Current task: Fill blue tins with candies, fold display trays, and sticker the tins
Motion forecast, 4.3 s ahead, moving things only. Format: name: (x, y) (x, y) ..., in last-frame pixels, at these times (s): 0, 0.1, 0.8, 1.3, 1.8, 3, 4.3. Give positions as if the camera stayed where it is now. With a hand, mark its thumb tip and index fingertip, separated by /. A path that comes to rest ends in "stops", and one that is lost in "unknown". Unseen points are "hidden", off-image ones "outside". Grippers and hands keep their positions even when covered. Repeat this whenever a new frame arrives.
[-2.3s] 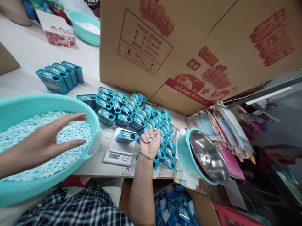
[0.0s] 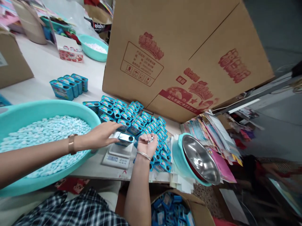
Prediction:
blue candy tin: (4, 101) (4, 101) (4, 101) hidden hidden hidden outside
handful of pale blue candies: (150, 140) (151, 141) (142, 136) (143, 135) (158, 143) (172, 161) (154, 150)
left hand: (119, 139)/(124, 126) (117, 138)/(121, 125) (120, 140)/(125, 128) (124, 140)/(129, 130) (129, 124)/(129, 123) (130, 142)/(135, 133) outside
right hand: (156, 132)/(152, 137) (158, 132)/(154, 138) (150, 128)/(146, 131) (151, 129)/(147, 132) (164, 135)/(162, 141) (178, 154)/(176, 159) (153, 141)/(157, 144)

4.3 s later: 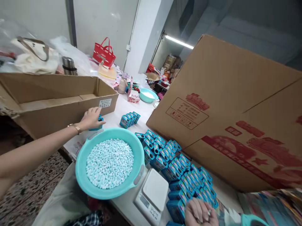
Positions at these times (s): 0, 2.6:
blue candy tin: (97, 123) (170, 180)
handful of pale blue candies: (206, 216) (199, 199)
right hand: (204, 200)/(209, 208) (206, 191)/(202, 195)

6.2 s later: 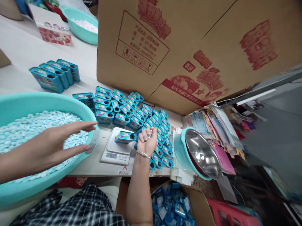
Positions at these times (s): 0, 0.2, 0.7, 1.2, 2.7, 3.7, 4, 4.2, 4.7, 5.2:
blue candy tin: (126, 137) (126, 137) (127, 137) (125, 137) (134, 136) (126, 137) stops
handful of pale blue candies: (149, 135) (148, 134) (146, 132) (148, 133) (132, 142) (156, 149) (158, 144) (156, 141) (148, 132) (152, 135)
right hand: (156, 126)/(151, 129) (155, 125)/(151, 128) (153, 124)/(149, 127) (154, 124)/(151, 128) (138, 134)/(137, 132) (163, 141)/(160, 144) (165, 136)/(161, 139) (164, 132)/(159, 135) (156, 125)/(151, 126) (161, 127)/(156, 129)

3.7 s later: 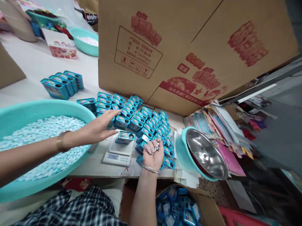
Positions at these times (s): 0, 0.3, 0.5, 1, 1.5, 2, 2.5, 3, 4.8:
handful of pale blue candies: (155, 148) (156, 142) (154, 140) (145, 132) (150, 134) (163, 143) (146, 135) (141, 135) hidden
left hand: (118, 132)/(122, 113) (99, 134)/(104, 116) (100, 136)/(106, 121) (121, 143)/(128, 128) (120, 141)/(126, 126) (108, 135)/(112, 118) (118, 141)/(123, 126) (125, 136)/(129, 129) (166, 144)/(172, 152)
right hand: (161, 140)/(159, 142) (162, 135)/(159, 137) (161, 131)/(157, 134) (153, 124)/(149, 125) (158, 126)/(153, 128) (171, 133)/(168, 137) (154, 127)/(150, 129) (150, 126)/(147, 128) unknown

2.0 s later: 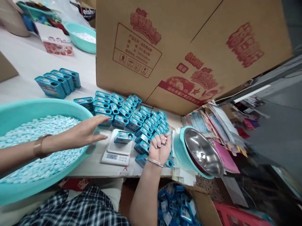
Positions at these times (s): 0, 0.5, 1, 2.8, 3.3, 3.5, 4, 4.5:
blue candy tin: (123, 137) (123, 137) (124, 137) hidden hidden hidden (104, 122) (104, 122)
blue candy tin: (50, 88) (50, 88) (50, 88) (50, 88) (50, 88) (50, 88) (47, 90) (84, 102)
handful of pale blue candies: (162, 143) (145, 134) (140, 134) hidden hidden (158, 152) (154, 148) (152, 148)
left hand: (107, 135)/(111, 117) (117, 141)/(122, 126) (124, 136)/(128, 129) (164, 144)/(170, 152) unknown
right hand: (170, 133)/(167, 137) (153, 126)/(149, 129) (149, 126)/(146, 128) unknown

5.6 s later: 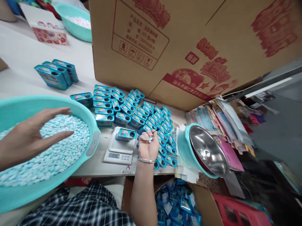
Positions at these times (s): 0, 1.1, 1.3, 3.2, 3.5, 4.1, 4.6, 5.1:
blue candy tin: (126, 135) (126, 135) (127, 135) (126, 135) (128, 135) (138, 140) (136, 141) (129, 134)
handful of pale blue candies: (150, 138) (145, 131) (144, 131) hidden (146, 140) (136, 141) (136, 141) (151, 143)
left hand: (76, 131)/(76, 113) (125, 138)/(130, 129) (125, 138)/(130, 129) (123, 138)/(126, 126) (125, 138)/(127, 129) (133, 137)/(142, 139) (130, 138)/(142, 137) (126, 137)/(135, 126)
right hand: (156, 130)/(154, 133) (153, 123)/(148, 125) (152, 123)/(147, 125) unknown

